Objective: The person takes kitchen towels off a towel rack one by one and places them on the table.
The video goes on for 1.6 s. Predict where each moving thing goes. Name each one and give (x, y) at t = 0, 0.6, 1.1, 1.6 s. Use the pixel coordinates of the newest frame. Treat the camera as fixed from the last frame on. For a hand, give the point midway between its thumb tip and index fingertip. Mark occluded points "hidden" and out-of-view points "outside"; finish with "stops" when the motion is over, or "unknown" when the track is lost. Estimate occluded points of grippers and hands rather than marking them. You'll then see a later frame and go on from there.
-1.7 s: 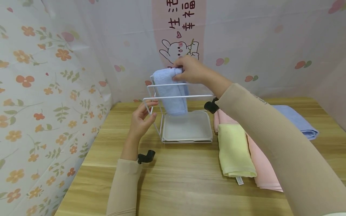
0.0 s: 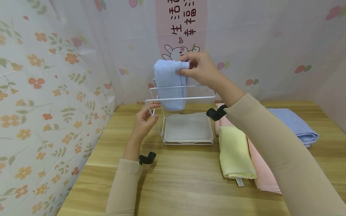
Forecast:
light blue towel: (171, 84) (185, 76) (198, 68) (216, 65)
right hand: (180, 68) (198, 61) (216, 57) (236, 66)

